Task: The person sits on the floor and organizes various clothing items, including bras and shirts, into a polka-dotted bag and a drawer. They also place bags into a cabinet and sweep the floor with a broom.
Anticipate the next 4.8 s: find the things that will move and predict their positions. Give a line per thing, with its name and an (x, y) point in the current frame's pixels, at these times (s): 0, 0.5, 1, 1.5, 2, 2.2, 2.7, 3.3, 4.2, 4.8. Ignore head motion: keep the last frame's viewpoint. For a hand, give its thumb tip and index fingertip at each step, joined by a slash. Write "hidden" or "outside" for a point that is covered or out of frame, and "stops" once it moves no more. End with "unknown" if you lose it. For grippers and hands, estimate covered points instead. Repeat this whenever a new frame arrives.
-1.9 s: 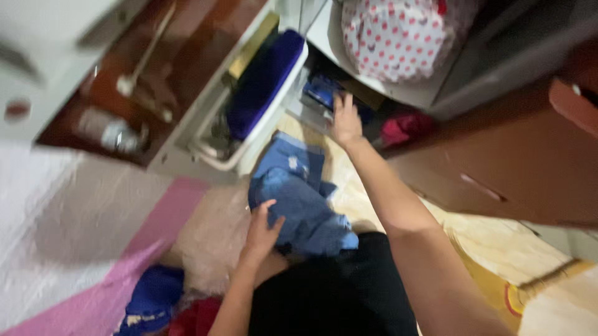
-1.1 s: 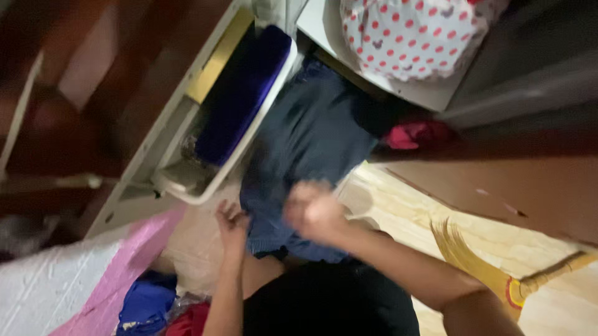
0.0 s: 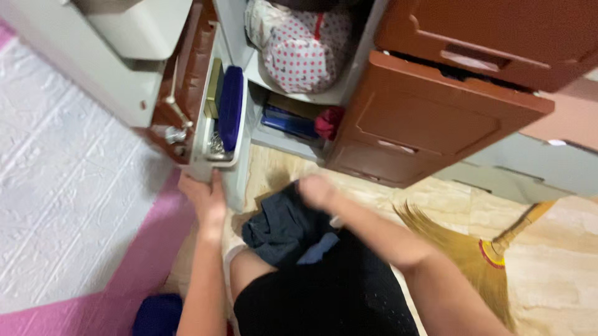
dark gray shorts: (285, 226) (285, 226) (285, 226) (285, 226) (285, 226) (285, 226) (285, 226) (285, 226) (308, 198) (294, 218)
maroon garment: hidden hidden hidden (375, 140) (375, 140) (365, 139) (389, 155) (454, 123) (405, 131) (430, 161)
brown plastic drawer: (366, 174) (366, 174) (373, 161) (398, 170) (405, 183) (401, 191) stops
brown plastic drawer: (430, 117) (430, 117) (430, 117) (430, 117) (430, 117) (430, 117) (431, 114) (445, 96) stops
gray and brown cabinet door: (182, 93) (167, 87) (207, 75) stops
left hand: (217, 173)/(185, 167) (227, 178)/(185, 174) (332, 173)/(321, 150) (369, 184)/(374, 156) (367, 190)/(365, 182) (365, 196)/(363, 187) (372, 134)/(334, 98) (367, 119)/(348, 92) (319, 210)/(311, 200) (271, 249)/(269, 238)
right hand: (306, 190)/(309, 189) (368, 151)/(360, 152) (398, 176)/(369, 167) (382, 188)/(368, 186) (366, 155)/(368, 160) (355, 141)/(367, 134) (383, 191)/(381, 193) (457, 140)/(462, 130) (378, 158)/(382, 139) (281, 245)/(295, 223)

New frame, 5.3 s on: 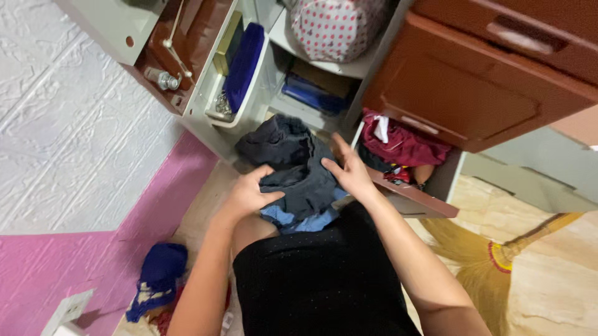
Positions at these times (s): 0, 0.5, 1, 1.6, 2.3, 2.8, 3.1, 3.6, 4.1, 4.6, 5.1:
dark gray shorts: (290, 166) (255, 197) (269, 146) (347, 144) (405, 131) (399, 155) (412, 139) stops
light blue drawstring denim shorts: (299, 220) (299, 220) (299, 220) (299, 220) (299, 220) (294, 191) (296, 195) (309, 147) (337, 164) (324, 161) (351, 166)
left hand: (282, 199)/(277, 180) (227, 166)/(219, 144) (199, 127)/(185, 130) (334, 145)/(319, 100) (381, 130)/(374, 94) (293, 190)/(274, 174) (293, 189)/(283, 187) (289, 161)/(260, 113) (333, 147)/(342, 137) (322, 173)/(304, 154) (319, 169)/(325, 149)
right hand: (318, 167)/(322, 140) (297, 201)/(284, 173) (337, 142)/(345, 126) (374, 155)/(396, 102) (414, 147)/(422, 117) (376, 161)/(373, 140) (373, 146)/(370, 138) (318, 136)/(315, 119) (346, 151)/(337, 117) (337, 162)/(326, 143) (330, 140)/(326, 128)

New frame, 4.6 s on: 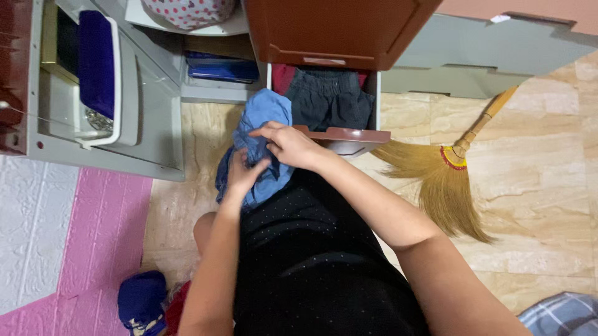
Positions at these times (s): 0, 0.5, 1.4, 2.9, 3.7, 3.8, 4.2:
light blue drawstring denim shorts: (262, 149) (290, 146) (300, 127) (332, 96) (323, 76) stops
blue ripped denim shorts: (224, 175) (224, 175) (224, 175) (224, 175) (200, 123) (162, 110) (204, 181)
left hand: (266, 161)/(242, 148) (256, 161)/(254, 139) (165, 123)/(151, 116) (228, 149)/(212, 138) (223, 140)/(223, 137) (213, 138)/(212, 128) (165, 176)/(155, 165)
right hand: (269, 147)/(250, 134) (245, 133)/(237, 121) (369, 53)/(391, 53) (309, 117)/(316, 102) (245, 158)/(227, 103) (233, 166)/(214, 112) (243, 96)/(242, 82)

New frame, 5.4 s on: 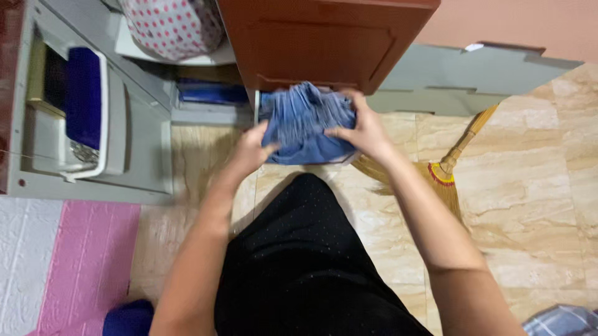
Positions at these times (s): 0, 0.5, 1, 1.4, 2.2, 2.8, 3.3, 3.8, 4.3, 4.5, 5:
blue ripped denim shorts: (306, 124) (308, 115) (305, 103) (300, 109) hidden hidden hidden hidden hidden hidden hidden
brown plastic drawer: (313, 162) (313, 162) (313, 162) (313, 162) (293, 104) (297, 108) stops
gray and brown cabinet door: (19, 103) (19, 103) (19, 103) (19, 103) outside (96, 22) (105, 12) (114, 8) (109, 7) (107, 3) outside
small metal keys: hidden hidden hidden hidden hidden (162, 38) (163, 11) (187, 14) (183, 9) (180, 6) outside
left hand: (276, 137)/(276, 123) (309, 123)/(301, 111) (307, 114)/(304, 106) (170, 190)/(169, 178) (71, 202)/outside (167, 85)/(119, 24) (175, 62)/outside (173, 43)/outside (165, 60)/outside (165, 58)/outside (164, 50)/outside
right hand: (335, 129)/(341, 90) (313, 131)/(300, 115) (307, 131)/(305, 103) (289, 132)/(290, 137) (281, 87)/(285, 79) (178, 15)/(184, 15) (156, 7)/(182, 17) (192, 15)/(188, 11) (192, 4)/(185, 17) outside/(175, 15) outside

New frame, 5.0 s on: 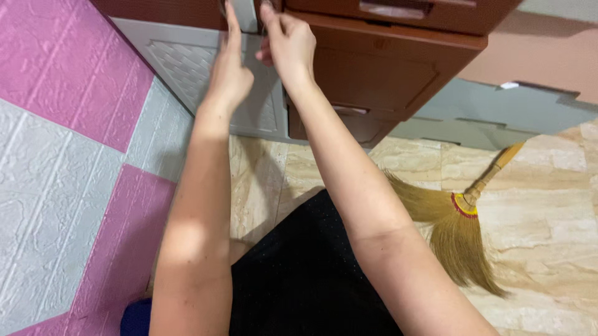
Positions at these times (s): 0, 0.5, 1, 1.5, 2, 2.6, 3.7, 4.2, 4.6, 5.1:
brown plastic drawer: (374, 70) (357, 83) (365, 94) (300, 115) stops
gray and brown cabinet door: (182, 17) (249, 115) stops
small metal keys: (267, 13) (232, 115) stops
yellow grass broom: (464, 204) (464, 204) (464, 204) (464, 204) (464, 204) (454, 213) (254, 177) (235, 162) (253, 166) (455, 248)
left hand: (239, 70)/(225, 4) (271, 128)/(273, 74) (320, 137)/(325, 93) (337, 120)/(357, 75) (362, 119)/(371, 78) (383, 130)/(393, 91) (286, 210)/(295, 181) (260, 199)/(267, 180) (342, 189)/(351, 171) (320, 265)/(330, 248)
right hand: (267, 8)/(262, 19) (345, 76)/(368, 81) (379, 93)/(381, 93) (387, 143)/(389, 132) (417, 249)/(422, 248) (378, 251)/(374, 245) (308, 210)/(302, 192) (307, 213)/(310, 210) (303, 216)/(310, 211) (466, 333)/outside

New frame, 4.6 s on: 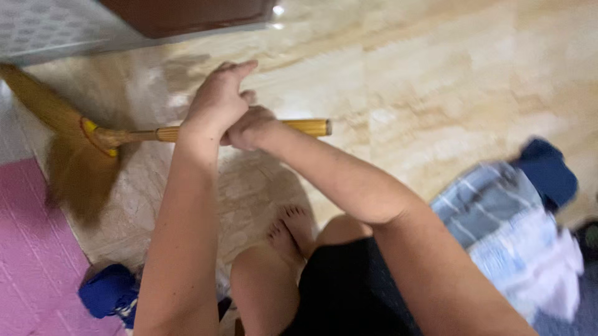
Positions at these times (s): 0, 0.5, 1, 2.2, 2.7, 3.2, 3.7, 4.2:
yellow grass broom: (101, 137) (404, 98) (234, 204) (390, 155) (404, 174) stops
left hand: (249, 99)/(251, 66) (267, 194)/(270, 169) (310, 178)/(313, 159) (325, 223)/(320, 196) (245, 132)/(248, 86) unknown
right hand: (226, 145)/(235, 132) (422, 169)/(434, 167) (279, 246)/(269, 242) (423, 204)/(422, 207) (368, 182)/(359, 172) (142, 131)/(116, 91) (108, 121)/(85, 87) (70, 134)/(45, 93)

